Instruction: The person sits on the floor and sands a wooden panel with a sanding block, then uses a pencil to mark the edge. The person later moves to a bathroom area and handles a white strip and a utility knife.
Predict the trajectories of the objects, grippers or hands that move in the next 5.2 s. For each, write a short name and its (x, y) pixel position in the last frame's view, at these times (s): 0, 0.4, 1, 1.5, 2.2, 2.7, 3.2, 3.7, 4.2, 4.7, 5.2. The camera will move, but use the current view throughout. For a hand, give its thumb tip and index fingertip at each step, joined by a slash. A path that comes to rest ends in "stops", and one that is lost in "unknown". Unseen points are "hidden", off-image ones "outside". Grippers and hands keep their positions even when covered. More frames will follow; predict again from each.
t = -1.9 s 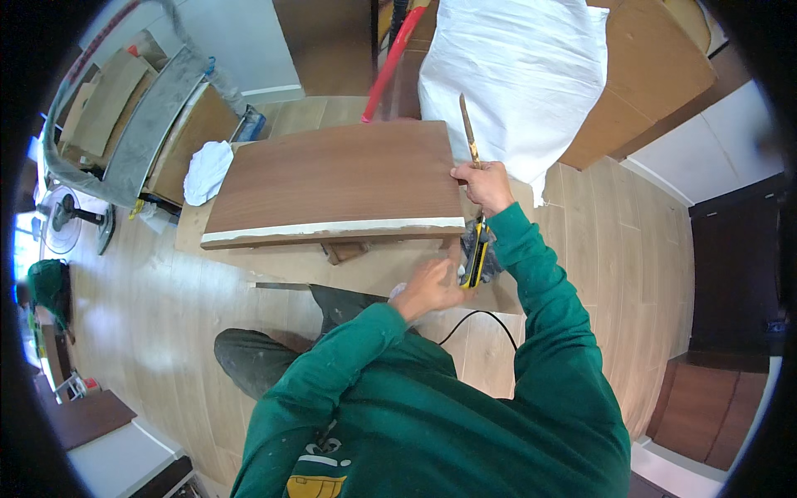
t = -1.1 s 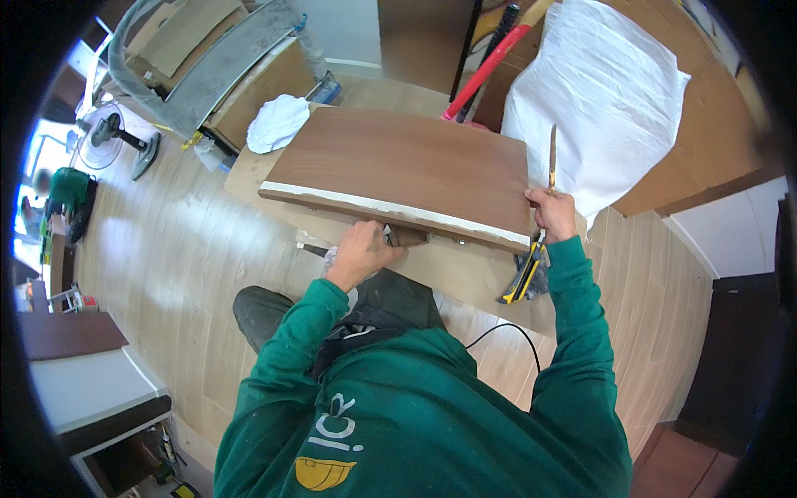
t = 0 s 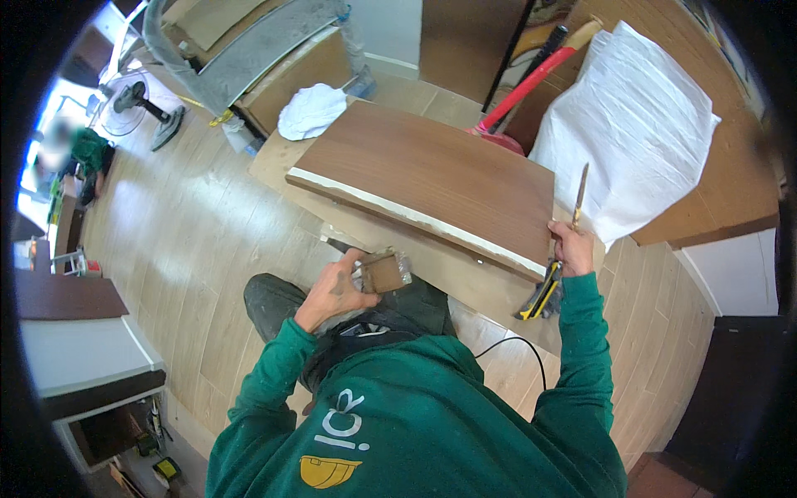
thin wooden paintbrush: (575, 218) (571, 242) (572, 251) (576, 241) (587, 215) (600, 276) (627, 293) (587, 321) (582, 312) (599, 313) (583, 281)
small square container of brown paint: (384, 273) (275, 262) (248, 242) (261, 201) (255, 176) (217, 203) (198, 225) (351, 283) (568, 327) (572, 314) (585, 259)
paint-stained rag: (339, 317) (259, 322) (251, 300) (249, 272) (249, 237) (215, 261) (188, 288) (290, 351) (522, 330) (505, 376) (325, 344)
left hand: (375, 298)/(364, 261) (282, 289)/(261, 256) (262, 264)/(246, 240) (277, 218)/(255, 198) (264, 191)/(243, 177) (226, 221)/(213, 203) (200, 250)/(190, 225) (335, 316)/(312, 252) (541, 348)/(531, 304) (562, 342)/(553, 288) (375, 289)/(360, 245)
right hand: (551, 223)/(553, 230) (545, 248)/(546, 252) (552, 249)/(548, 251) (587, 236)/(585, 233) (578, 212)/(559, 205) (602, 263)/(585, 241) (616, 278)/(611, 264) (581, 322)/(577, 318) (582, 313)/(571, 314) (592, 316)/(586, 314) (586, 280)/(582, 276)

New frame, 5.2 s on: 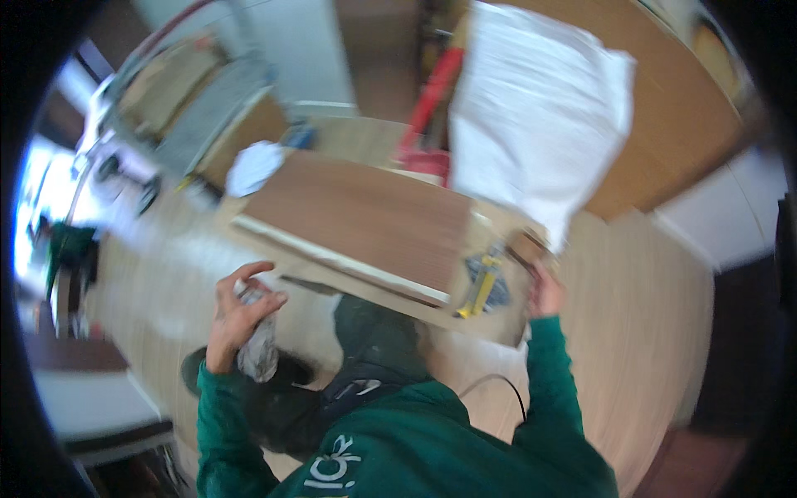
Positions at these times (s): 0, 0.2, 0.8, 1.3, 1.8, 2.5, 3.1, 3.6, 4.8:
thin wooden paintbrush: (523, 267) (515, 257) (493, 231) (490, 240) (491, 247) (478, 261) (476, 272) stops
paint-stained rag: (258, 346) (228, 349) (228, 331) (229, 339) (230, 331) (256, 325) (279, 317) (313, 286) (309, 271)
left hand: (289, 298)/(278, 267) (235, 283)/(233, 269) (225, 274)/(228, 273) (223, 280)/(224, 284) (227, 275)/(229, 281) (223, 286)/(236, 288) (245, 303)/(257, 300) (286, 270)/(287, 269) (296, 267)/(294, 264)
right hand: (538, 268)/(535, 265) (540, 269)/(536, 265) (487, 237)/(488, 241) (473, 249)/(479, 249) (476, 262)/(481, 255) (467, 275)/(468, 263) (465, 281)/(467, 274) stops

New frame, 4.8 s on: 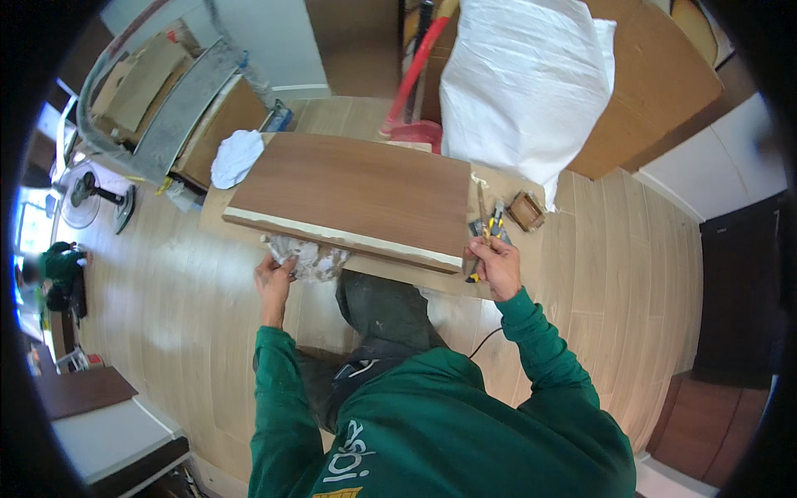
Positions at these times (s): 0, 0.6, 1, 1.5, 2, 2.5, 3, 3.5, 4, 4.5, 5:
thin wooden paintbrush: (486, 232) (476, 212) (516, 242) (539, 247) (546, 254) (523, 263) (414, 284) (267, 343) (274, 347) (281, 352) (284, 349)
yellow and black utility knife: (493, 230) (493, 230) (493, 230) (493, 230) (493, 230) (493, 230) (493, 230) (488, 242) (492, 250) (468, 269) (468, 269)
dark grey sanding block: (481, 229) (481, 229) (481, 229) (481, 229) (481, 229) (481, 229) (481, 229) (481, 229) (481, 229) (487, 234) (502, 242)
left hand: (293, 256)/(290, 253) (288, 272)/(277, 262) (436, 282)/(430, 247) (468, 293)/(461, 239) (478, 216)/(466, 184) (484, 244)/(472, 211) (420, 251)/(435, 258) (258, 322)/(285, 323) unknown
right hand: (473, 243)/(471, 243) (464, 217)/(464, 220) (508, 243)/(501, 240) (539, 250)/(537, 231) (548, 258)/(542, 243) (520, 262)/(518, 249) (449, 297)/(450, 284) (477, 250)/(499, 240) (486, 259)/(501, 248) (485, 245)/(500, 226) (489, 241)/(511, 221)

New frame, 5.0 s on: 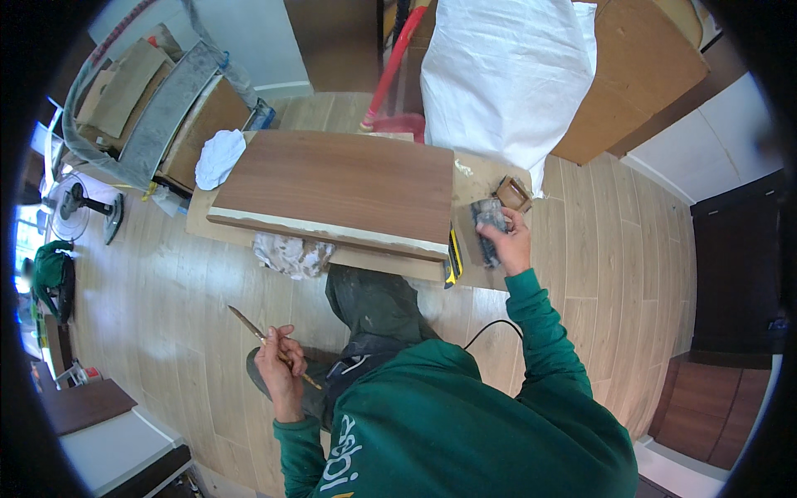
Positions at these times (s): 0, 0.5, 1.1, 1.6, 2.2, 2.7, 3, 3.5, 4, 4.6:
dark grey sanding block: (489, 228) (458, 215) (447, 217) (448, 192) (505, 212) (474, 193) (475, 199) (476, 230) (467, 220) (465, 228)
left hand: (267, 329)/(291, 329) (271, 324)/(295, 326) (273, 325)/(296, 327) (270, 320)/(293, 323) (272, 319)/(294, 322) (269, 317)/(291, 319) (271, 316)/(292, 320) stops
right hand: (476, 228)/(498, 207) (456, 232)/(466, 198) (448, 229)/(455, 201) (450, 204)/(456, 182) (511, 202)/(492, 193) (460, 184)/(463, 186) (452, 196)/(459, 192) (456, 230)/(460, 223) (452, 221)/(454, 218) (451, 230)/(452, 225)

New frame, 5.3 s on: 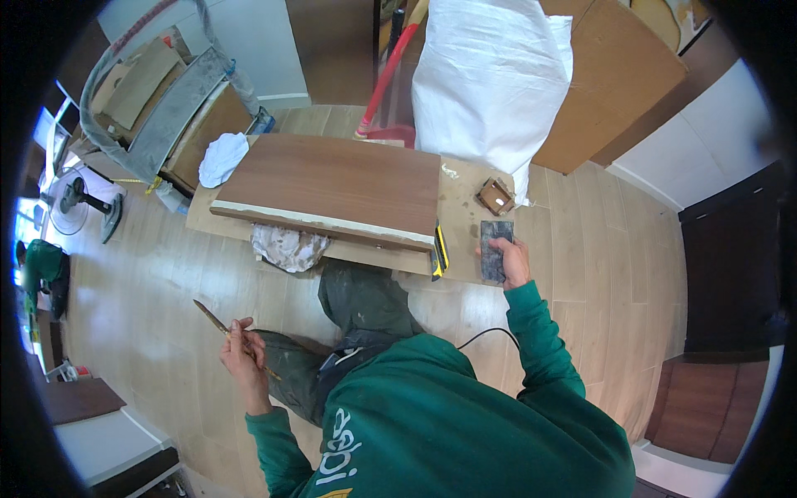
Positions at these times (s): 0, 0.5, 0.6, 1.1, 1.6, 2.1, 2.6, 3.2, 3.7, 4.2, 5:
thin wooden paintbrush: (237, 340) (217, 325) (213, 318) (232, 328) (290, 323) (231, 350) (266, 345) (293, 169) (265, 193) (259, 205) (258, 208)
dark grey sanding block: (496, 249) (500, 293) (494, 304) (324, 320) (355, 337) (275, 342) (407, 293) (445, 192) (442, 176) (442, 170) (460, 184)
left hand: (232, 321)/(250, 321) (215, 309)/(234, 312) (215, 304)/(231, 307) (253, 318)/(264, 316) (323, 325)/(319, 330) (263, 345)/(259, 348) (290, 333)/(299, 335) (324, 164)/(323, 172) (290, 184)/(290, 191) (283, 196)/(284, 202) unknown
right hand: (492, 239)/(488, 234) (499, 283)/(492, 276) (493, 291)/(486, 284) (320, 318)/(317, 304) (352, 361)/(371, 311) (287, 367)/(269, 310) (403, 318)/(407, 262) (447, 212)/(446, 182) (442, 194)/(441, 169) (439, 183)/(441, 163) (452, 197)/(454, 171)

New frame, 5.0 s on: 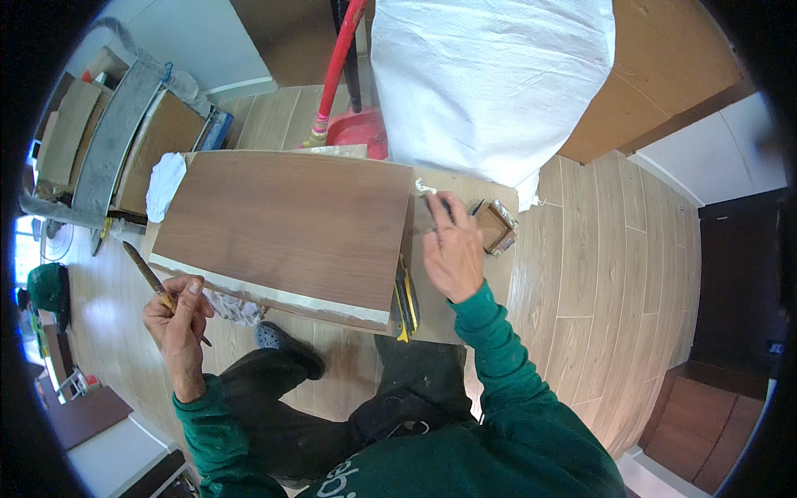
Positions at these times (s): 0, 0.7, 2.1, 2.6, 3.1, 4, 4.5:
thin wooden paintbrush: (169, 299) (170, 302) (172, 298) (174, 306) (183, 291) (309, 337) (394, 369)
dark grey sanding block: (440, 209) (414, 181) (408, 269) (406, 296) (460, 294) stops
right hand: (428, 229)/(432, 190) (412, 208)/(415, 172) (415, 296)/(401, 250) (415, 321)/(398, 271) (457, 324)/(454, 278) (391, 390)/(399, 349) (427, 397)/(428, 375)

